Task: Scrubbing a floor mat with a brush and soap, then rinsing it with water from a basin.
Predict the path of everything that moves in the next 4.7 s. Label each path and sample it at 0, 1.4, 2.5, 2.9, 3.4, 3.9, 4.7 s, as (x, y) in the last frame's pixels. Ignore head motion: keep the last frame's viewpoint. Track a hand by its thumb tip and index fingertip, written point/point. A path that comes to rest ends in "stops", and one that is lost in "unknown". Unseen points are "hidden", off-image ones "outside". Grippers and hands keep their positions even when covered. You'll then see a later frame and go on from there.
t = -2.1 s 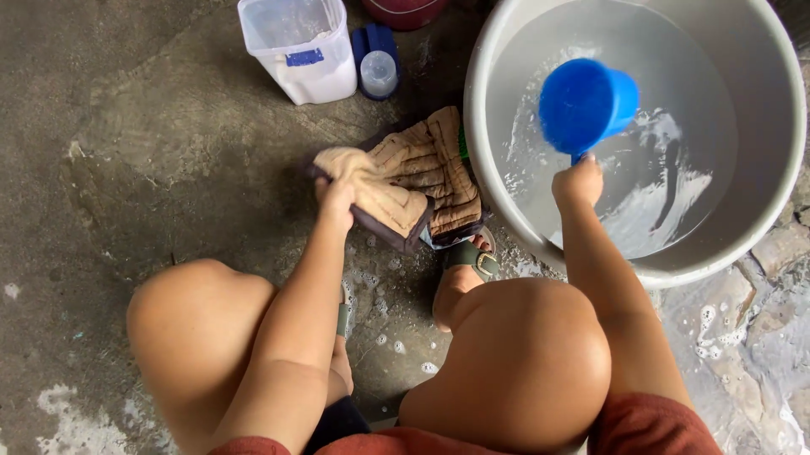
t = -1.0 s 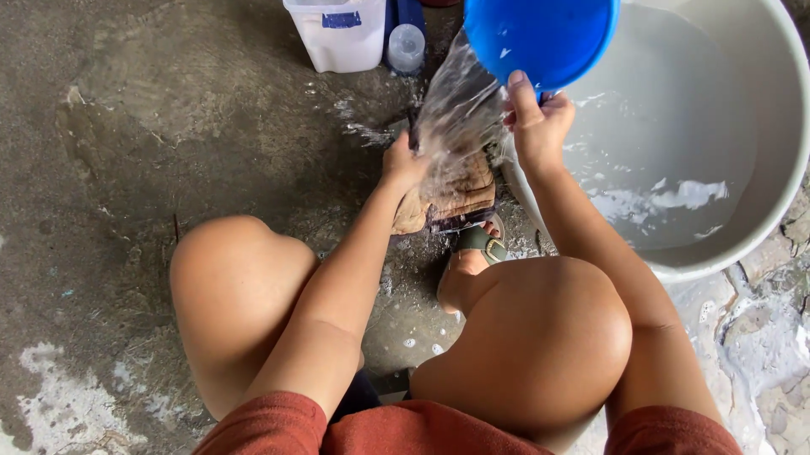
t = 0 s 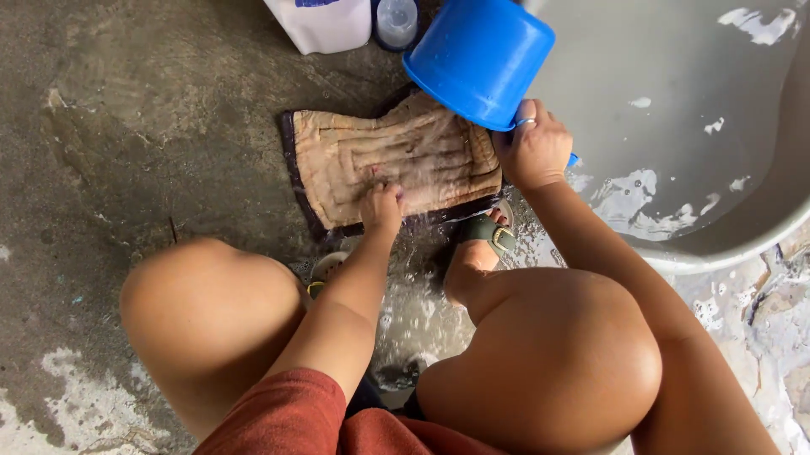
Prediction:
tan and light blue floor mat: (395, 162) (393, 161) (439, 162) (434, 152) (397, 152) (420, 155) (356, 198)
blue plastic water dipper: (481, 61) (498, 63) (619, 69) (542, 51) (569, 66) (602, 64) hidden
left hand: (403, 201)/(398, 193) (399, 190)/(388, 173) (407, 129)/(404, 149) (417, 151)/(406, 145) (329, 161)/(300, 164) (382, 160)/(358, 141) (362, 176)/(362, 124)
right hand: (497, 121)/(518, 111) (508, 121)/(524, 110) (567, 118)/(573, 143) (519, 109)/(526, 125) (535, 119)/(551, 137) (564, 116)/(582, 129) (376, 161)/(392, 123)

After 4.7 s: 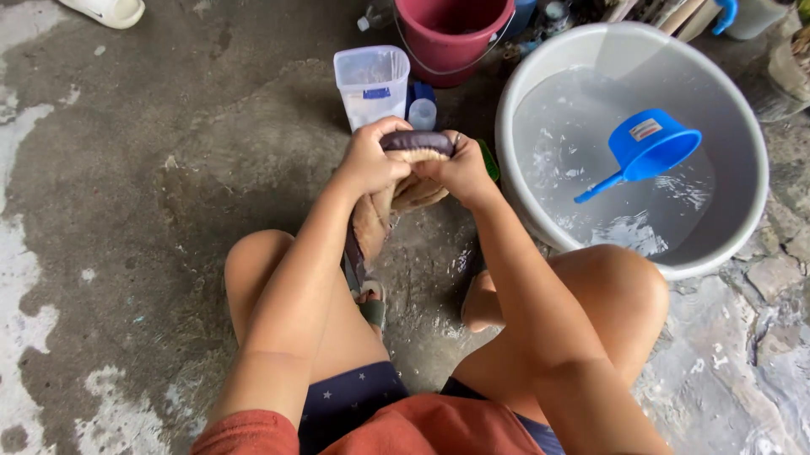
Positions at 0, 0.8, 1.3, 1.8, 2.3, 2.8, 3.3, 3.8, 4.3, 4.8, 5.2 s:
tan and light blue floor mat: (399, 187) (391, 147) (402, 158) (394, 164) (433, 162) (430, 147) (399, 130) (405, 212) (405, 224) (395, 166) (380, 170)
left hand: (407, 166)/(409, 138) (367, 119)/(331, 78) (430, 177)/(388, 113) (386, 161)/(380, 101) (390, 131)/(388, 104) (452, 181)/(396, 103) (427, 150)/(403, 149) (444, 163)/(427, 142) (437, 195)/(429, 150) (401, 191)/(418, 134) (373, 115)/(386, 112)
right hand: (413, 165)/(423, 145) (425, 115)/(437, 103) (403, 117)/(425, 131) (395, 141)/(417, 82) (438, 99)/(461, 80) (412, 113)/(439, 103) (352, 121)/(432, 57) (400, 128)/(429, 130) (404, 147)/(428, 136) (468, 123)/(412, 107) (392, 210)/(363, 177)

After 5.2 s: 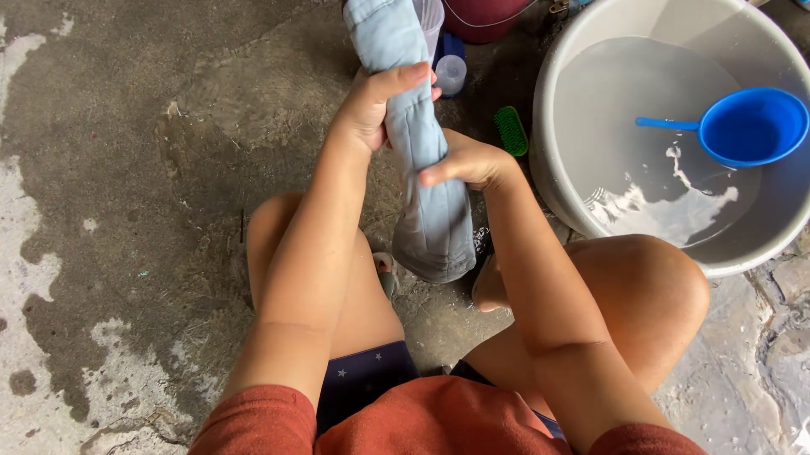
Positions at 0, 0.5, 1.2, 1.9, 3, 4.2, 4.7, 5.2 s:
tan and light blue floor mat: (415, 136) (428, 108) (554, 51) (508, 88) (411, 139) (518, 73) (518, 77) (505, 95)
left hand: (416, 70)/(427, 70) (453, 108)/(434, 88) (485, 195)/(438, 57) (475, 168)/(478, 116) (423, 117)/(429, 92) (468, 186)/(426, 59) (460, 156)/(466, 105) (454, 163)/(466, 131)
right hand: (427, 182)/(393, 143) (385, 157)/(409, 139) (495, 59)/(518, 38) (491, 107)/(488, 60) (426, 180)/(401, 140) (487, 71)/(498, 59) (505, 98)/(491, 60) (514, 87)/(503, 88)

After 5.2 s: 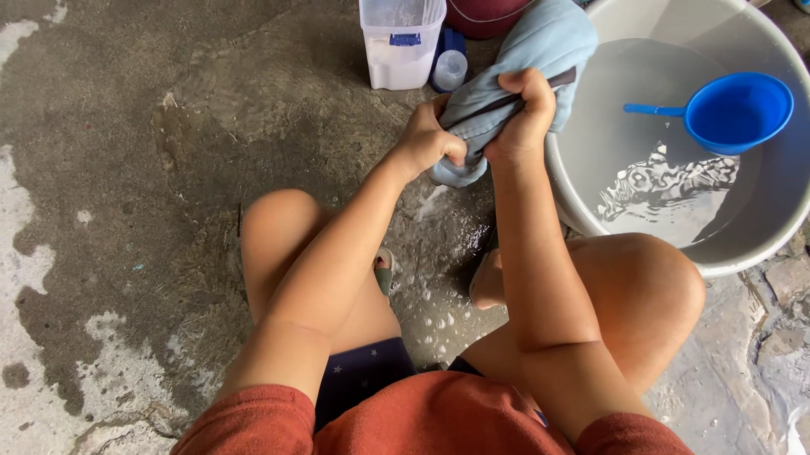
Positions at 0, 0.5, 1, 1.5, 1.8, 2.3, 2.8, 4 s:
tan and light blue floor mat: (509, 86) (545, 85) (492, 53) (501, 54) (434, 74) (485, 82) (427, 132) (431, 148)
left hand: (456, 154)/(469, 122) (413, 73)/(451, 69) (441, 100)/(461, 106) (438, 112)/(441, 122) (408, 41)/(427, 62) (434, 82)/(452, 70) (310, 81)/outside (440, 85)/(417, 64)
right hand: (519, 77)/(507, 78) (557, 45)/(543, 48) (439, 108)/(494, 44) (452, 113)/(466, 59) (418, 181)/(427, 143) (515, 94)/(474, 44) (470, 172)/(408, 155) (413, 174)/(407, 136)

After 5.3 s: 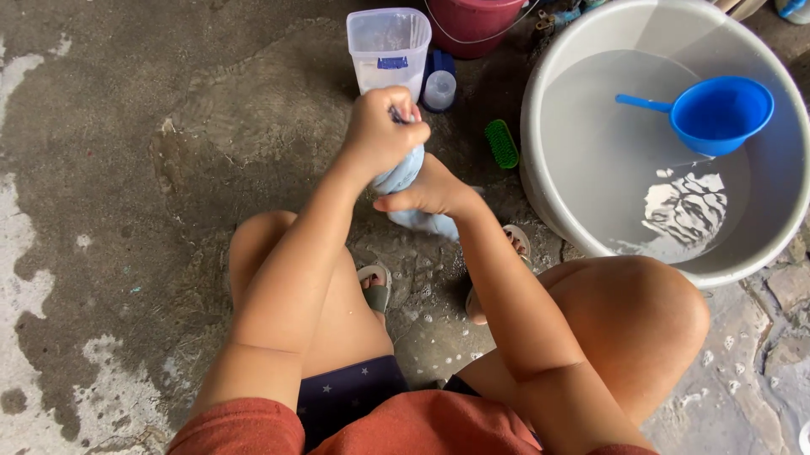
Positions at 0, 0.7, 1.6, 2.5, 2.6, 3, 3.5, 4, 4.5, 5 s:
tan and light blue floor mat: (405, 171) (463, 144) (503, 139) (533, 132) (530, 135) (518, 139) (489, 161) (462, 179) (447, 207) (440, 205)
blue plastic water dipper: (719, 115) (719, 115) (719, 115) (661, 152) (640, 163) (566, 158) (590, 101) (553, 37) (520, 60) (466, 56)
left hand: (422, 127)/(403, 124) (455, 137)/(463, 92) (561, 124)/(538, 96) (574, 133)/(557, 113) (572, 135)/(554, 114) (575, 144)/(555, 113) (468, 99)/(469, 109) (432, 141)/(444, 136) (439, 176)/(438, 171) (444, 165)/(438, 165)
right hand: (382, 206)/(378, 169) (461, 180)/(447, 148) (536, 179)/(541, 161) (644, 185)/(672, 214) (606, 182)/(605, 197) (541, 192)/(555, 193) (560, 143)/(573, 162) (513, 51)/(527, 90) (478, 90)/(486, 113) (434, 81)/(450, 90)

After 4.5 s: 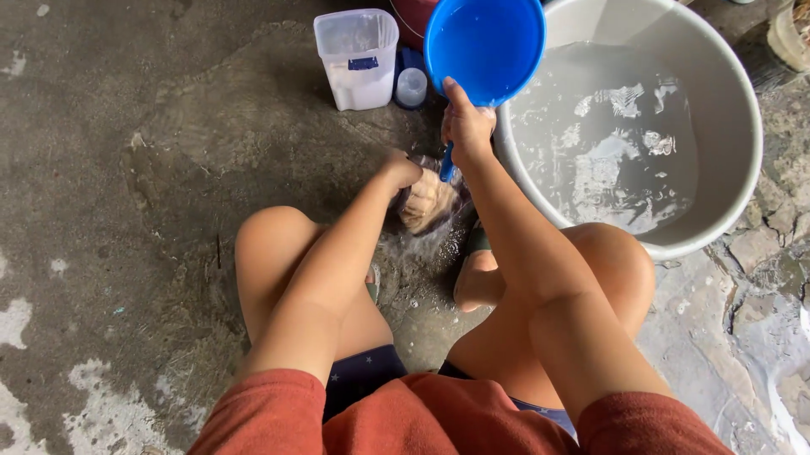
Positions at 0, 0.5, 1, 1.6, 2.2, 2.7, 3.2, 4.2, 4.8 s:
tan and light blue floor mat: (427, 198) (420, 197) (418, 150) (384, 152) (402, 178) (402, 164) (436, 112) (406, 165) (408, 162)
blue plastic water dipper: (485, 48) (434, 47) (449, 30) (495, 34) (437, 42) (499, 61) (583, 161) (440, 64) (507, 61)
left hand: (416, 169)/(414, 164) (420, 157)/(415, 158) (400, 90)/(400, 83) (383, 106)/(383, 87) (399, 122)/(403, 115) (414, 116)/(415, 106) (408, 81)/(409, 68) (396, 142)/(388, 141) (392, 145)/(391, 128)
right hand: (448, 80)/(457, 102) (405, 73)/(421, 81) (420, 38)/(426, 66) (457, 23)/(458, 57) (418, 41)/(411, 69) (467, 78)/(461, 94) (528, 156)/(530, 165) (436, 97)/(432, 111) (470, 69)/(467, 70)

